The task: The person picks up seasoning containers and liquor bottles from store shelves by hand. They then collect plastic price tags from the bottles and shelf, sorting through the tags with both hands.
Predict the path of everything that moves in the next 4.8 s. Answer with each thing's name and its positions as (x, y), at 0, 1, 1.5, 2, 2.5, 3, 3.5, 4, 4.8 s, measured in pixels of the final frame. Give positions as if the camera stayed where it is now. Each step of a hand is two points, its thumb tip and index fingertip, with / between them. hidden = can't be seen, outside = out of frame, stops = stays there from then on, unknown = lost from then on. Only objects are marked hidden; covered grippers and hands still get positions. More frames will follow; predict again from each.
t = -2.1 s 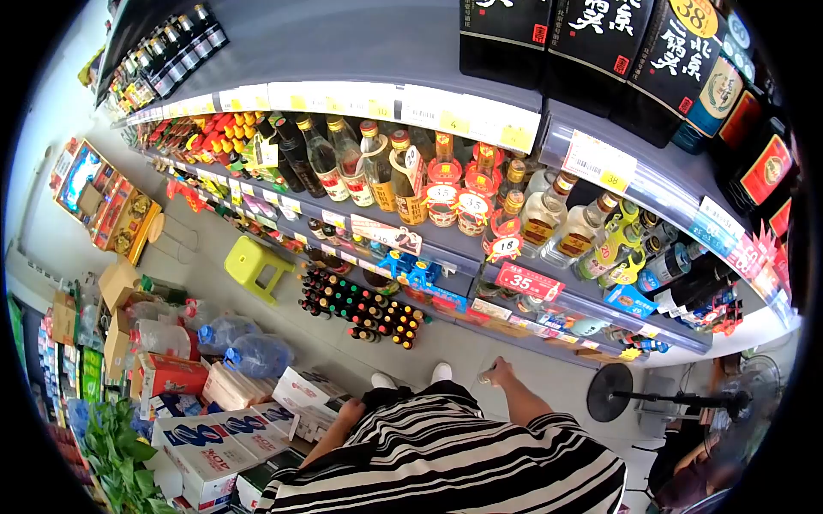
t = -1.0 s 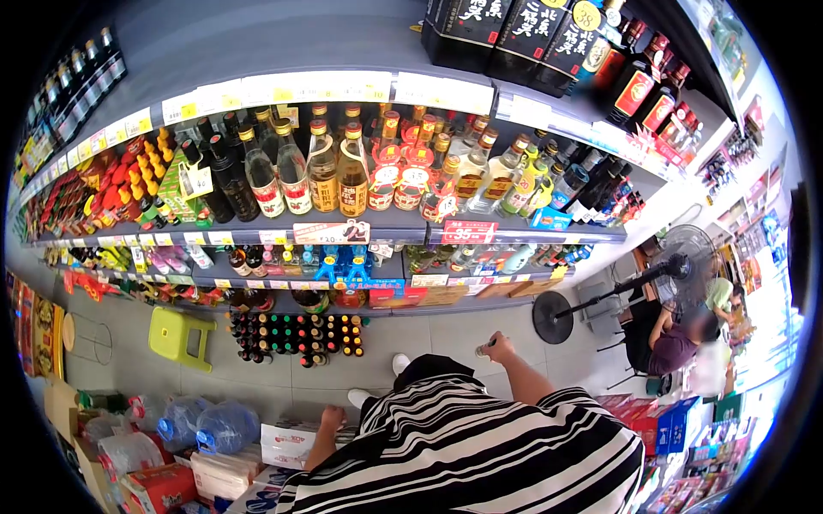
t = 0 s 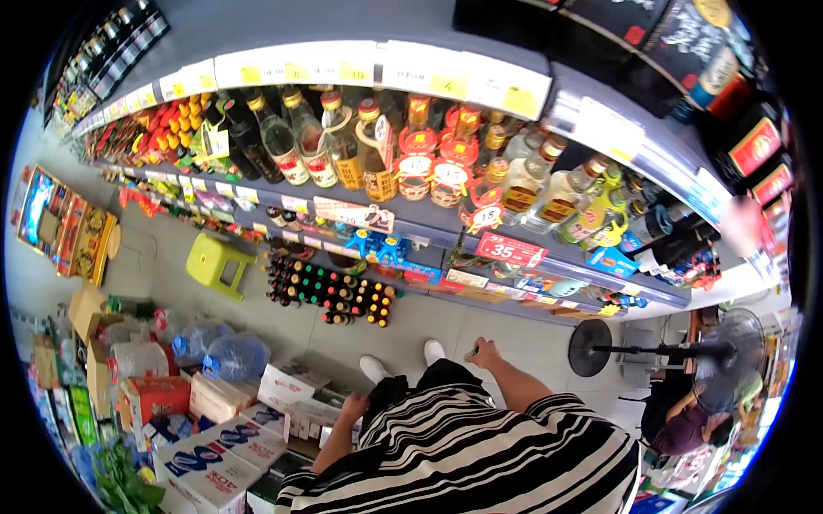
small green-capped seasoning bottle: (472, 352) (412, 320) (398, 306) (397, 302) (395, 303) (395, 303) hidden hidden hidden
black square liquor bottle with red cap: (504, 15) (504, 15) (504, 15) (504, 15) (504, 15) (504, 15) (504, 15) (504, 15) outside
left hand: (366, 397)/(363, 400) (413, 409)/(410, 410) (410, 413)/(404, 413) (406, 411)/(399, 414) (402, 406)/(397, 405) (404, 399)/(402, 401) (366, 378)/(363, 379) (361, 365)/(357, 365) (329, 362)/(327, 361)
right hand: (466, 358)/(476, 345) (409, 323)/(416, 314) (396, 308)/(403, 300) (393, 304)/(405, 298) (397, 311)/(408, 303) (421, 345)/(425, 341) (463, 334)/(468, 333) (476, 303)/(479, 300) unknown

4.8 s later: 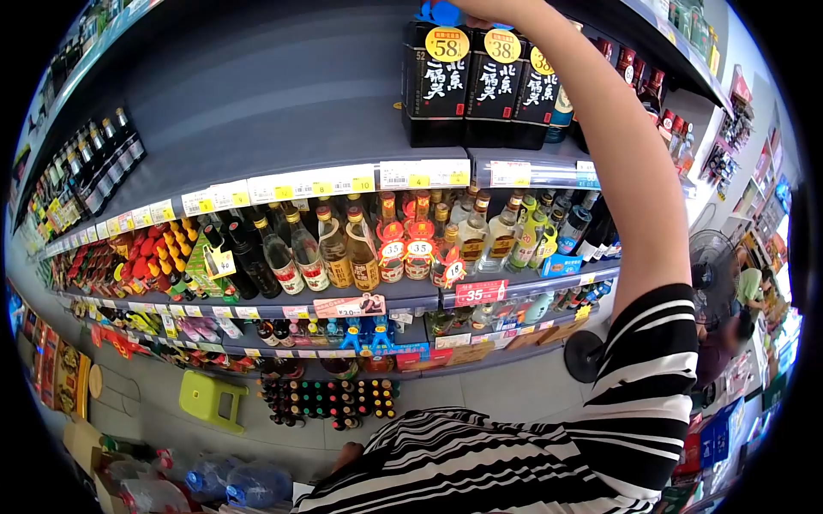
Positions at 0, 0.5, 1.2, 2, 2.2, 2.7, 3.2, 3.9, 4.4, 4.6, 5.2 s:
black square liquor bottle with red cap: (437, 82) (437, 81) (436, 80) (414, 108) (407, 118) (386, 148) (401, 284) (424, 306) (424, 344) (426, 360) (445, 377)
right hand: outside outside (422, 4)/(435, 4) unknown

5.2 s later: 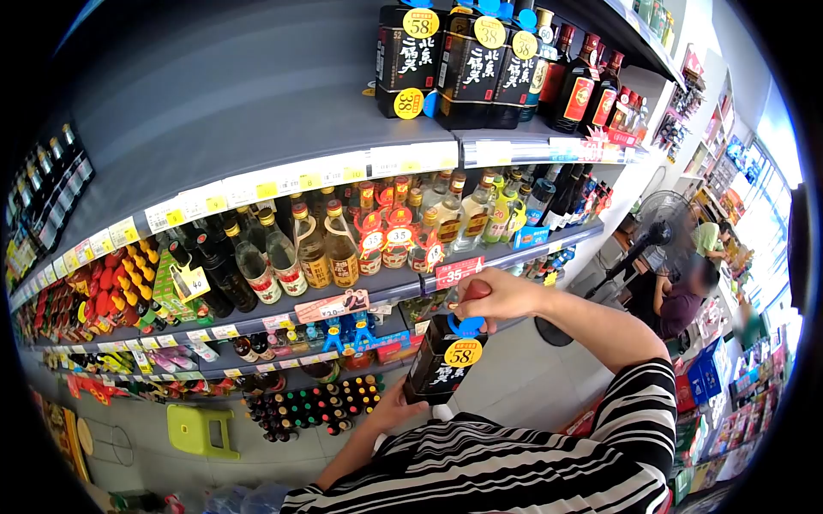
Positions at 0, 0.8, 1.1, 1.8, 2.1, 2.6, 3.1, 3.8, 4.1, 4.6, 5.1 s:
black square liquor bottle with red cap: (445, 360) (491, 336) (516, 320) (515, 335) (530, 332) (509, 335) (514, 337) (511, 344) (506, 351) (492, 353) (495, 346)
left hand: (427, 404)/(419, 375) (476, 384)/(461, 367) (501, 370)/(488, 355) (505, 379)/(489, 365) unknown
right hand: (457, 312)/(468, 313) (508, 281)/(510, 288) (528, 257)/(532, 267) (522, 278)/(527, 286) (516, 282)/(521, 287) (513, 283)/(519, 286) (521, 282)/(522, 287) (514, 288)/(520, 294) (510, 295)/(514, 299) (502, 315)/(506, 314) (495, 335)/(497, 328)

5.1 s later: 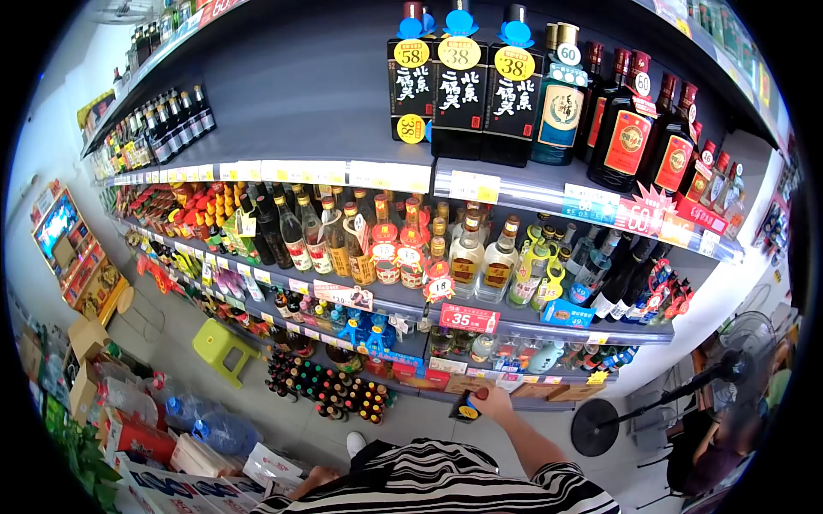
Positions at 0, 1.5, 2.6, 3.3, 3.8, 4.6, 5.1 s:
black square liquor bottle with red cap: (467, 407) (472, 440) (402, 404) (395, 396) stops
left hand: (339, 473)/(339, 474) (360, 467)/(364, 468) (365, 461)/(363, 461) (366, 463)/(364, 463) (367, 464)/(365, 464) (369, 456)/(367, 458) (335, 446)/(333, 449)
right hand: (472, 397)/(482, 392) (479, 436)/(488, 437) (408, 401)/(415, 402) (400, 394)/(405, 394) (401, 392)/(406, 391) (422, 423)/(429, 423) (447, 408)/(451, 409)

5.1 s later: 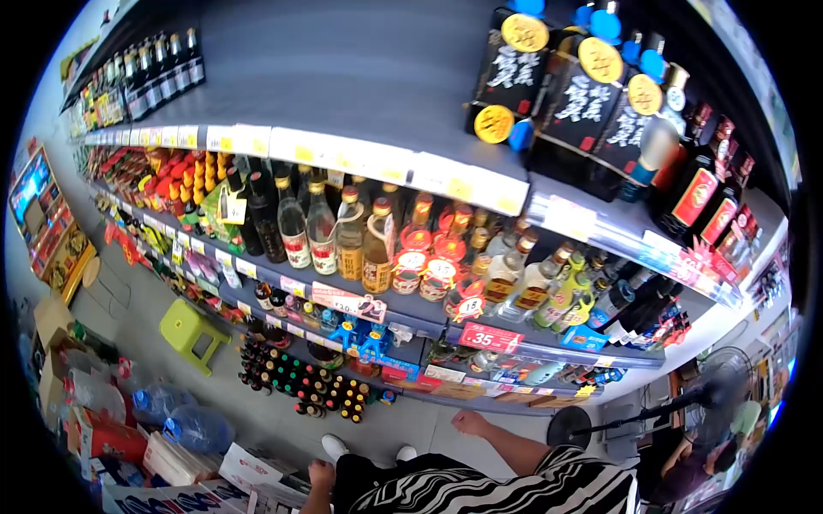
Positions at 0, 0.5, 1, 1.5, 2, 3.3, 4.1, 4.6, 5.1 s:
black square liquor bottle with red cap: (511, 75) (511, 75) (518, 78) (542, 90) (538, 91) (538, 361) (478, 436) (459, 431) (438, 432)
left hand: (329, 462)/(325, 464) (318, 455)/(320, 450) (283, 448)/(293, 438) (286, 447)/(293, 443) (281, 439)/(281, 433) (305, 417)/(305, 421) (327, 433)/(323, 437) (329, 473)/(325, 470) (348, 473)/(344, 474)
right hand: (450, 423)/(453, 424) (505, 298)/(501, 296) outside outside outside (587, 277)/(628, 291) (494, 428)/(507, 430) (476, 423)/(487, 422) (458, 425)/(471, 422)

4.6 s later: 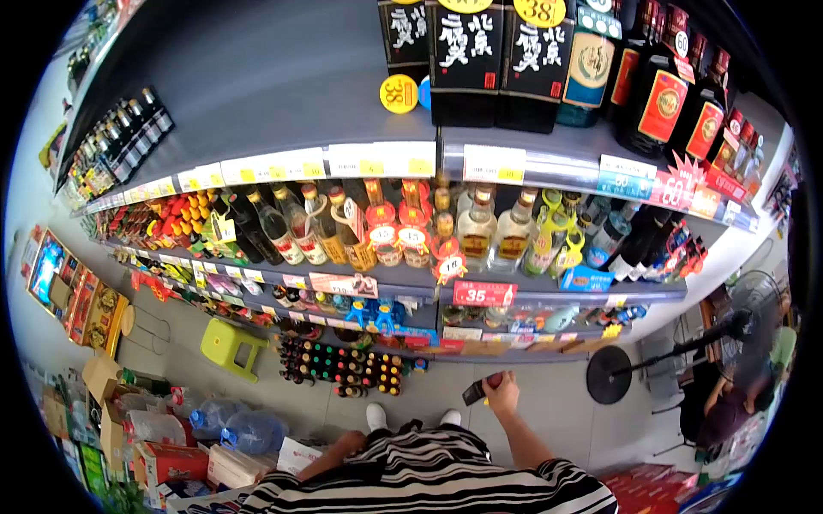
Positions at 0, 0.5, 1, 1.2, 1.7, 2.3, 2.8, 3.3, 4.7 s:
black square liquor bottle with red cap: (480, 389) (462, 393) (472, 398) (476, 398) (497, 408) (495, 407) (454, 402) (432, 397) (407, 374)
left hand: (364, 447)/(361, 445) (382, 445)/(380, 447) (387, 437)/(386, 440) (390, 434)/(388, 437) (388, 432)/(387, 431) (391, 447)/(389, 451) (394, 453)/(393, 455) (400, 457)/(400, 458) (383, 457)/(381, 454)
right hand: (485, 381)/(497, 378) (468, 385)/(481, 380) (479, 389)/(492, 386) (486, 389)/(499, 387) (508, 398)/(519, 399) (505, 400)/(514, 402) (466, 392)/(477, 394) (443, 388)/(450, 391) (416, 370)/(421, 373)

